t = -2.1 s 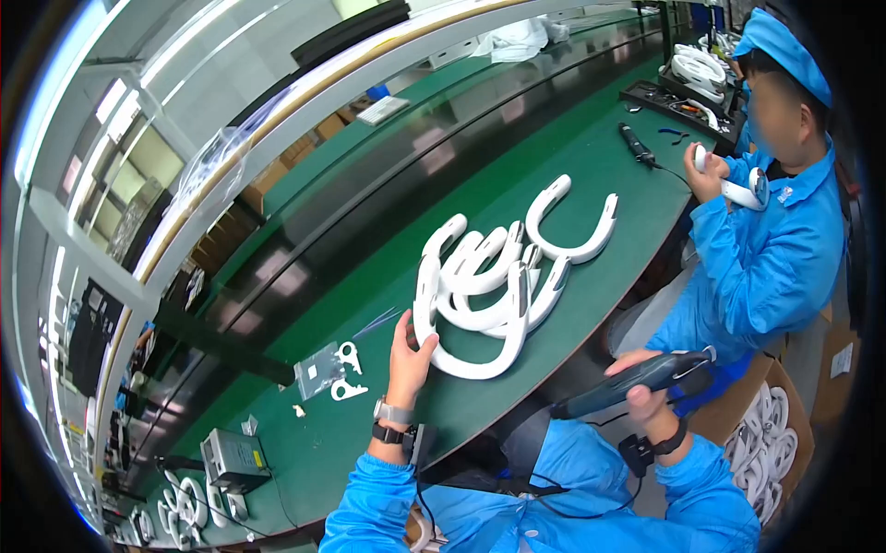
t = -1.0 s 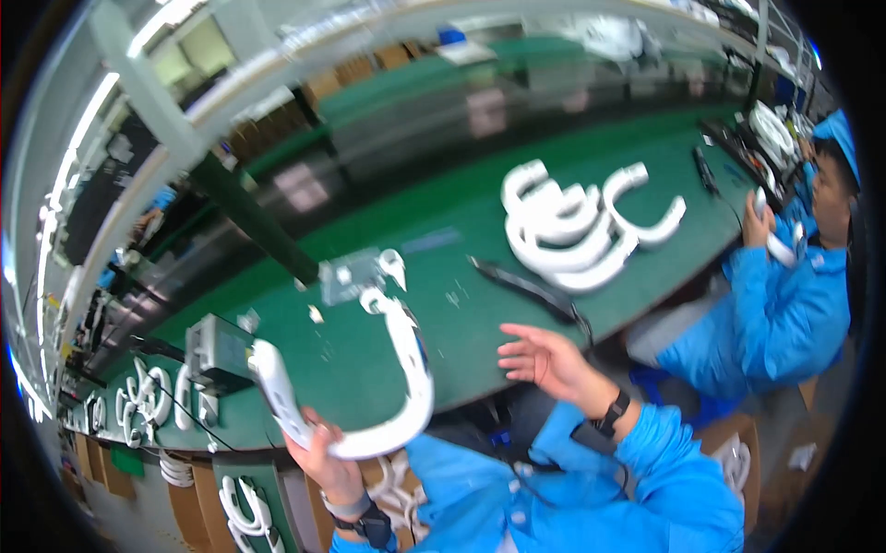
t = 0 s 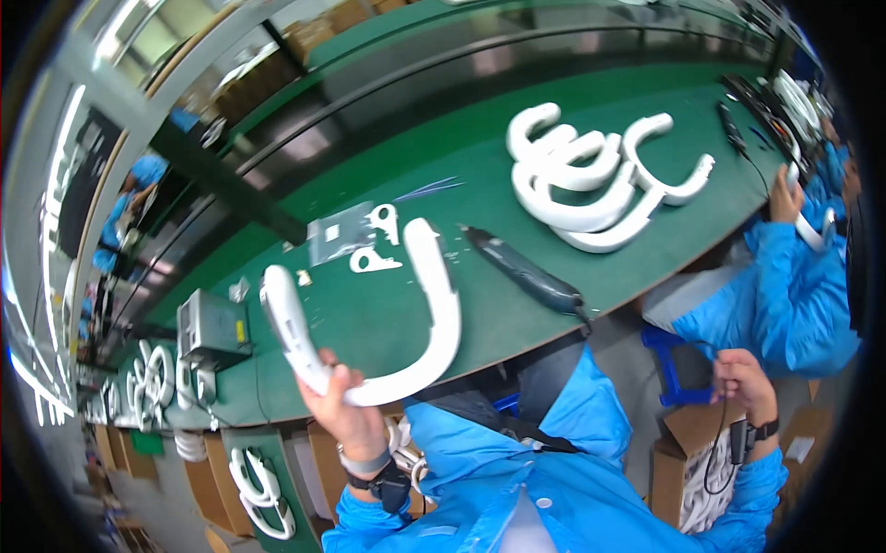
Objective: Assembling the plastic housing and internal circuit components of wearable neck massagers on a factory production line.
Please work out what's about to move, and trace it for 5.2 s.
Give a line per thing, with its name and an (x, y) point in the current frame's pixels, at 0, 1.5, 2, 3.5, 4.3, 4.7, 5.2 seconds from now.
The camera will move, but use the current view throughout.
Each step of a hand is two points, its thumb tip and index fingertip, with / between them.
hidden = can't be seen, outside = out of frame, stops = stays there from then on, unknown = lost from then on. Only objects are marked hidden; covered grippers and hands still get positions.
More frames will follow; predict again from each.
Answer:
white U-shaped neck massager: (388, 388) (429, 297) (420, 354) (381, 295) (304, 341) (322, 319) (412, 285)
left hand: (341, 369)/(308, 348) (334, 415)/(335, 310) (291, 420)/(321, 312) (339, 433)/(321, 397) (217, 179)/(248, 176) (249, 162)/(278, 162) (348, 330)/(299, 274)
right hand: (721, 370)/(725, 377) (492, 354)/(483, 290) (493, 410)/(460, 360) (394, 403)/(374, 385) (336, 408)/(323, 358) (355, 380)/(336, 343) (417, 310)/(402, 249)

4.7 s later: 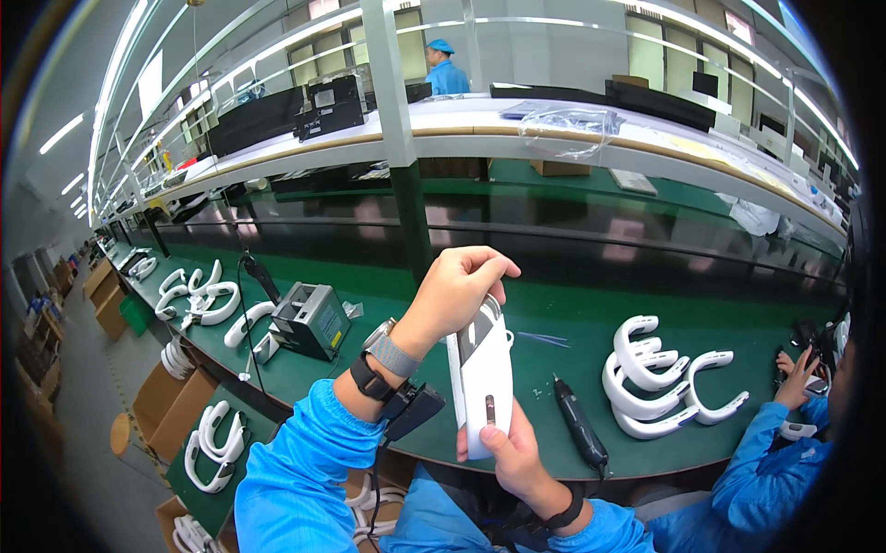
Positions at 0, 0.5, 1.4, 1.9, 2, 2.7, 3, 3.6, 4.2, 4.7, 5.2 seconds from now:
white U-shaped neck massager: (485, 380) (552, 391) (547, 390) (538, 406) (532, 414) (511, 441) (521, 447) (513, 437) (507, 436) (508, 421) (506, 420)
dark electric screwdriver: (580, 424) (580, 424) (580, 424) (580, 424) (580, 424) (580, 424) (580, 424) (580, 424) (564, 362) (538, 329) (536, 334)
left hand: (503, 263)/(513, 274) (498, 395)/(492, 347) (507, 406)/(488, 356) (486, 391)/(428, 330) (473, 376)/(426, 324) (510, 382)/(507, 341) (553, 387)/(560, 361) (541, 386)/(548, 359) (541, 377)/(542, 355) (526, 364)/(539, 354) (529, 365)/(540, 356)
right hand: (483, 426)/(474, 399) (553, 404)/(553, 369) (550, 395)/(554, 362) (467, 412)/(474, 373) (463, 423)/(466, 385) (538, 528)/(491, 533) (547, 496)/(525, 500) (614, 494)/(665, 483) (583, 402)/(601, 365) (569, 383)/(577, 351) (595, 378)/(567, 360)

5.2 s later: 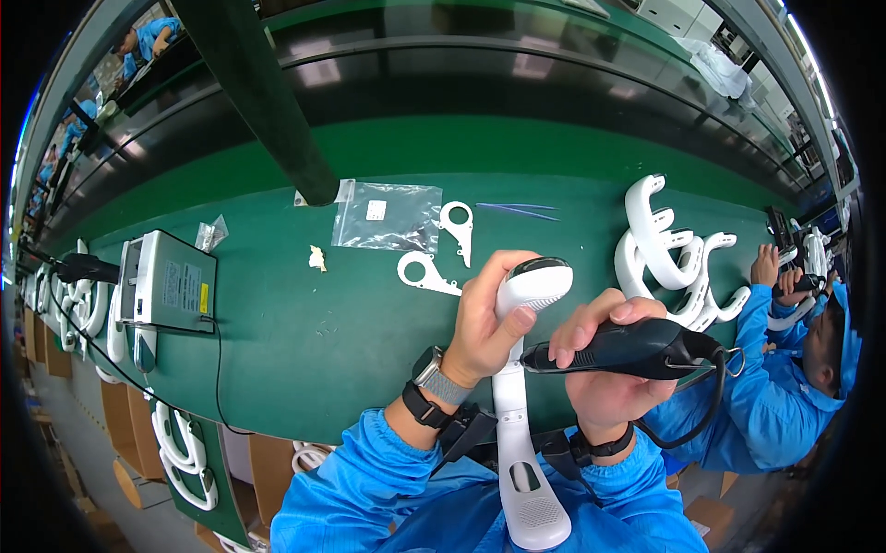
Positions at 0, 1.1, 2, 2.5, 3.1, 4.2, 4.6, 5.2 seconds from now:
white U-shaped neck massager: (511, 408) (511, 419) (522, 401) (514, 399) (515, 392) (501, 368) (506, 373) (484, 357)
dark electric screwdriver: (630, 351) (615, 347) (675, 354) (605, 349) (588, 365) (719, 377) (621, 359) (603, 359)
left hand: (536, 311)/(533, 264) (539, 297)/(511, 232) (500, 387)/(497, 383) (534, 428)/(529, 423) (534, 427)/(531, 421) (545, 388)/(543, 386) (538, 398)/(536, 393) (376, 383)/(374, 380)
right hand: (685, 376)/(618, 312) (681, 388)/(599, 309) (751, 386)/(694, 309) (663, 372)/(576, 319) (638, 403)/(549, 328) (773, 388)/(751, 332) (661, 378)/(626, 370) (517, 394)/(516, 361)

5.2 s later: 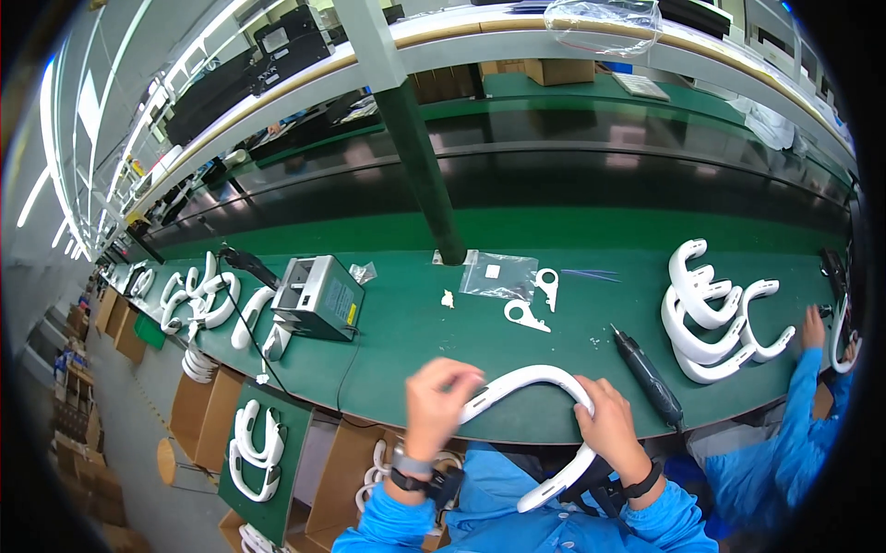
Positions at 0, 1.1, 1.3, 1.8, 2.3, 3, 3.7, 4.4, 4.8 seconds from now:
white U-shaped neck massager: (556, 376) (578, 448) (597, 460) (544, 501) (574, 380) (595, 380) (600, 398) (582, 438) (584, 462)
left hand: (477, 378)/(476, 376) (565, 424)/(566, 337) (605, 422)/(615, 359) (617, 396)/(657, 384) (552, 303)/(542, 249) (573, 307)/(568, 267) (569, 324)/(567, 271) (602, 359)/(609, 319) (596, 415)/(632, 363)
right hand: (580, 409)/(580, 380) (576, 439)/(554, 420) (573, 448)/(557, 436) (563, 511)/(521, 516) (577, 447)/(606, 399) (578, 441)/(591, 413) (582, 443)/(587, 411) (546, 476)/(553, 461) (552, 494)/(562, 476)

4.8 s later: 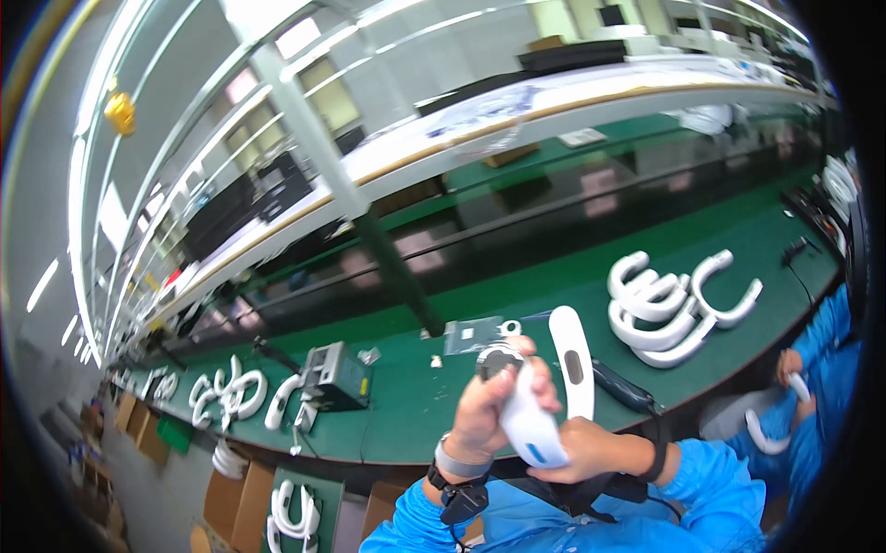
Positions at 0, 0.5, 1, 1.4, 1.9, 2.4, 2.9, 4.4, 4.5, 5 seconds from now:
white U-shaped neck massager: (534, 429) (534, 426) (520, 379) (519, 381) (533, 368) (537, 367) (475, 451) (526, 407) (532, 412) (539, 438)
white plastic housing cover: hidden hidden hidden hidden hidden (603, 347) (571, 337) (528, 339) stops
left hand: (499, 370)/(530, 342) (508, 363)/(523, 342) (485, 320)/(495, 306) (476, 320)/(486, 311) (480, 318)/(485, 312) (472, 317)/(481, 315) (377, 384)/(393, 367) (521, 434)/(536, 401) (526, 452)/(547, 417) (526, 465)/(552, 428)
right hand: (537, 477)/(544, 463) (533, 472)/(536, 455) (529, 444)/(539, 414) (529, 447)/(534, 411) (540, 414)/(559, 365) (590, 402)/(607, 357) (579, 367)/(584, 338) (526, 473)/(521, 438) (531, 497)/(529, 453) (532, 514)/(533, 468)

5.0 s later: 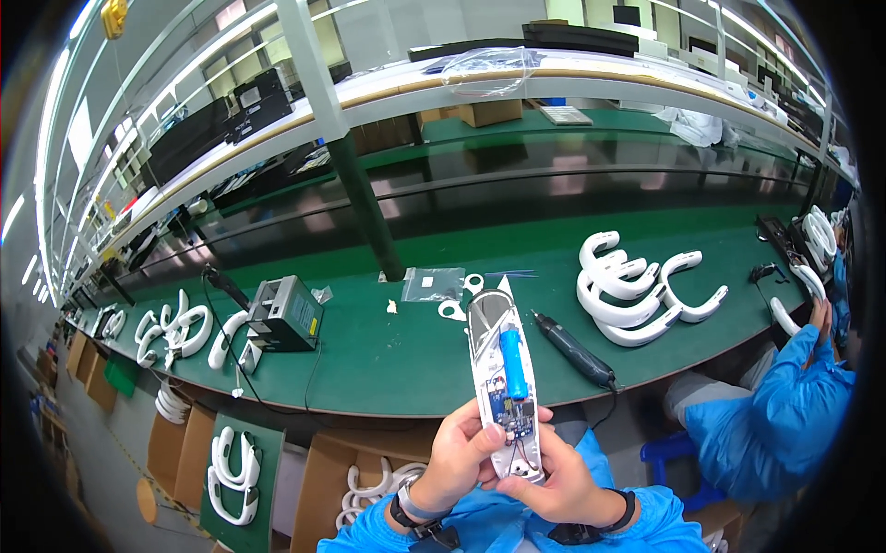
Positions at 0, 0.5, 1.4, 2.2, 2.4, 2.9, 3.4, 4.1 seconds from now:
white U-shaped neck massager: (508, 398) (521, 437) (517, 447) (523, 441) (521, 443) (517, 443) (508, 437) (504, 432)
left hand: (499, 426)/(520, 389) (484, 396)/(483, 377) (520, 413)/(500, 396) (519, 413)/(507, 400) (521, 417)/(504, 402) (506, 407)/(503, 397) (504, 406)/(497, 392) (494, 398)/(489, 387)
right hand: (497, 482)/(499, 432) (530, 481)/(502, 442) (519, 411)/(520, 394) (527, 404)/(524, 390) (525, 404)/(523, 388) (519, 403)/(516, 386) (514, 403)/(512, 379) (510, 403)/(512, 374)

